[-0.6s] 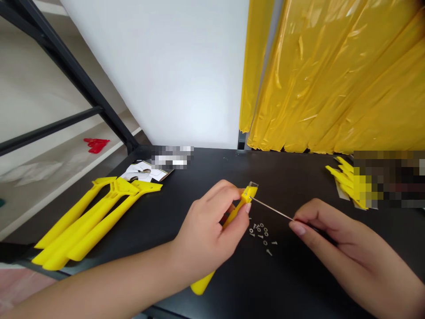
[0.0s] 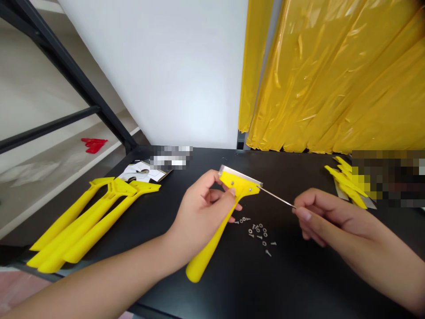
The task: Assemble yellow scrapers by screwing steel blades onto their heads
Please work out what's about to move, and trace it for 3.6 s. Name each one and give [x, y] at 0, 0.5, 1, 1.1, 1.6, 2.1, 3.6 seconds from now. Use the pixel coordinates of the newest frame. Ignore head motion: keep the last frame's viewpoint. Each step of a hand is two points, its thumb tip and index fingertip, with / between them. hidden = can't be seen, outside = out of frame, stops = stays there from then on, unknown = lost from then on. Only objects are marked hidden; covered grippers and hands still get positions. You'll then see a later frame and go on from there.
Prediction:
yellow scraper with fitted blade: [219, 226] [232, 239] [268, 257] [274, 246] [263, 217] [276, 189] [289, 178]
black and white packaging card: [174, 156] [174, 156] [174, 156] [174, 156] [176, 154] [194, 144] [237, 180]
left hand: [241, 190]/[235, 191] [245, 187]/[245, 194] [269, 217]/[267, 212] [247, 197]/[243, 181] [190, 159]/[174, 145] [204, 149]/[198, 135] [212, 148]/[246, 165]
right hand: [293, 207]/[296, 222] [292, 198]/[293, 199] [290, 221]/[293, 243] [300, 206]/[307, 234] [305, 189]/[309, 212] [326, 175]/[322, 192] [332, 189]/[319, 191]

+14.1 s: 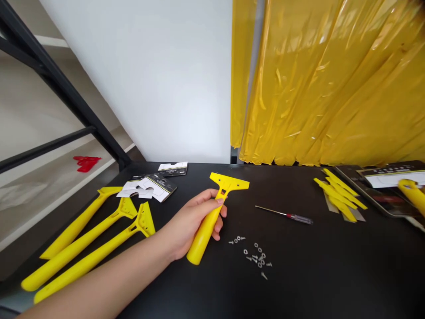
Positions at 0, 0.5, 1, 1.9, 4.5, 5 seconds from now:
yellow scraper with fitted blade: [414, 194] [414, 194] [305, 163] [272, 177] stops
black and white packaging card: [393, 176] [393, 176] [259, 162] [242, 173] stops
yellow scraper handle: [210, 220] [211, 221] [200, 207] [201, 224] [206, 228] [206, 229]
left hand: [227, 200]/[222, 203] [229, 200]/[224, 204] [209, 187]/[206, 187] [220, 193]/[213, 200] [221, 191]/[228, 203] [220, 191]/[229, 204]

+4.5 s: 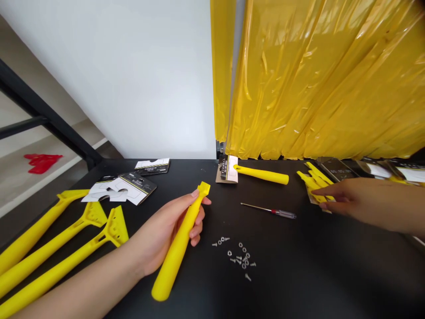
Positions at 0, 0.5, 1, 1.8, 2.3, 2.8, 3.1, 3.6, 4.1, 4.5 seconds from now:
yellow scraper handle: [183, 236] [183, 237] [182, 240] [183, 241] [182, 244] [191, 262] [191, 305] [191, 315] stops
steel blade: hidden [314, 218] [314, 218] [300, 210] [292, 206] hidden hidden [221, 278] [225, 281] [221, 285]
yellow clamp plate: hidden [316, 207] [311, 214] [317, 229] [329, 256] stops
left hand: [202, 192]/[210, 205] [201, 192]/[211, 206] [206, 196]/[209, 210] [212, 202]/[209, 216] [213, 203]/[204, 224] [221, 222]/[217, 232] [243, 267]/[240, 268] [245, 271]/[233, 290] [248, 272]/[232, 291] [248, 275]/[232, 296]

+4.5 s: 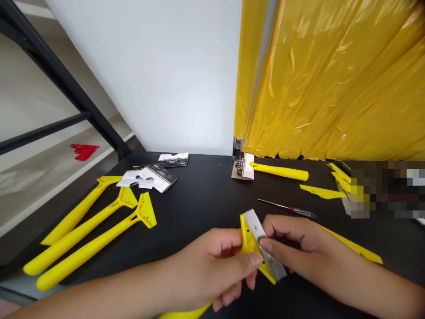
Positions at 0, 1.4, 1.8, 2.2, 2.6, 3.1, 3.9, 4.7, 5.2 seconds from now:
yellow scraper handle: [216, 285] [206, 272] [206, 270] [206, 270] [213, 285] [215, 288] [214, 291] [215, 291] [211, 288]
steel blade: [264, 245] [253, 242] [253, 239] [253, 240] [252, 251] [248, 262] [264, 284] [261, 281] [258, 260]
yellow clamp plate: [355, 246] [323, 247] [323, 254] [307, 255] [274, 258] [264, 250] [261, 250] [264, 253] [271, 245]
left hand: [271, 257]/[253, 275] [252, 225]/[244, 259] [252, 225]/[243, 258] [254, 226]/[242, 260] [259, 236]/[255, 269] [262, 259]/[257, 271] [267, 263]/[254, 272] [270, 257]/[256, 269] [266, 259]/[252, 272]
right hand: [252, 248]/[267, 263] [323, 253]/[321, 244] [334, 260]/[336, 257] unknown

